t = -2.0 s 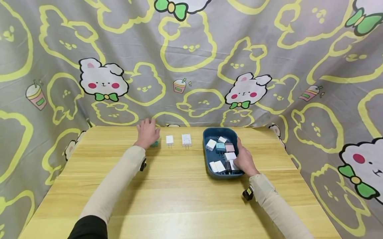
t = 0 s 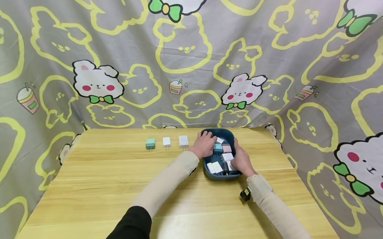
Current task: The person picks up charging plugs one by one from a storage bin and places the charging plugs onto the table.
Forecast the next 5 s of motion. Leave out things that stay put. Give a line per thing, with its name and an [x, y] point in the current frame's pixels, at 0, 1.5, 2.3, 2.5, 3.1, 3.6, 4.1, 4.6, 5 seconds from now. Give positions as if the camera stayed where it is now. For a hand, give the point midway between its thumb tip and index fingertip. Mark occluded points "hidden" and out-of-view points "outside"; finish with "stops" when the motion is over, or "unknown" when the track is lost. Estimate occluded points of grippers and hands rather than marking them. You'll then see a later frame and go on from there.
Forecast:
white charging plug: hidden hidden hidden hidden hidden [213, 141] [202, 137] [189, 134] [174, 134]
left hand: [215, 144] [214, 152] [213, 154] [213, 154] [214, 151] [216, 145] [206, 138] [194, 136] [178, 136]

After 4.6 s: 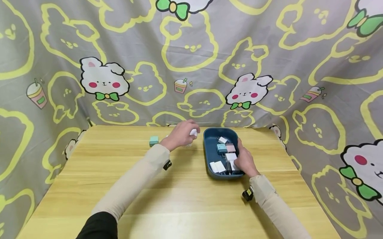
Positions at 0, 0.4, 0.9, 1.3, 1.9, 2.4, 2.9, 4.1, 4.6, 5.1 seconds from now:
white charging plug: [193, 133] [178, 132] [161, 134] [151, 135] [142, 139] [139, 141] [139, 141] hidden [136, 142] [136, 142]
left hand: [198, 135] [182, 135] [165, 136] [153, 137] [142, 139] [139, 142] [139, 142] [144, 131] [179, 129] [211, 146]

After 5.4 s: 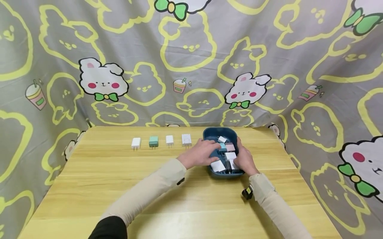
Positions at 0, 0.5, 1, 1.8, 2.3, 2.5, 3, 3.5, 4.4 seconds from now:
white charging plug: [214, 167] hidden hidden hidden hidden hidden [218, 152] [206, 142] [191, 154]
left hand: [221, 156] [226, 167] [226, 169] [223, 167] [223, 166] [223, 163] [222, 152] [208, 143] [192, 153]

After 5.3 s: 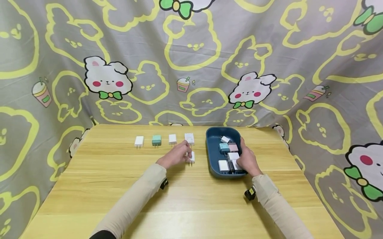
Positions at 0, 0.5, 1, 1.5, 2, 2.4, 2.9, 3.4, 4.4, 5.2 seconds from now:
white charging plug: [223, 165] [223, 165] [223, 165] [223, 165] [223, 165] [226, 166] [225, 166] [225, 165] [223, 155] [208, 147]
left hand: [190, 161] [189, 162] [200, 152] [221, 154] [227, 163] [228, 171] [226, 169] [225, 166] [224, 156] [207, 149]

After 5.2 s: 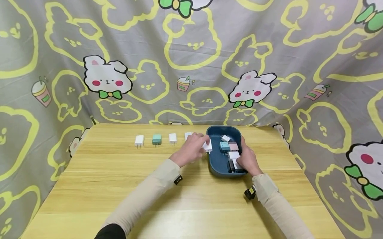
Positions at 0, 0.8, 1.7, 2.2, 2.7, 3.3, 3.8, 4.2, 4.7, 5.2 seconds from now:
white charging plug: [208, 146] [185, 145] [175, 153] stops
left hand: [207, 149] [183, 149] [172, 156] [174, 157] [174, 158] [188, 148] [221, 157] [234, 166] stops

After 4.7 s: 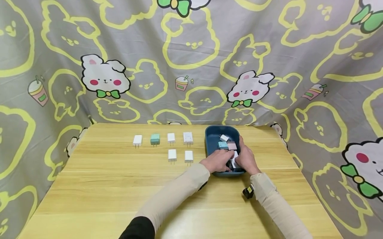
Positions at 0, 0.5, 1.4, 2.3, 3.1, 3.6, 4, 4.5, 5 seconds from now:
black charging plug: [229, 164] [229, 164] [227, 158] [220, 156] [192, 151] [173, 149] [160, 151] [156, 154] [156, 157]
left hand: [233, 167] [231, 164] [231, 161] [226, 159] [196, 155] [175, 151] [162, 152] [156, 156] [156, 158]

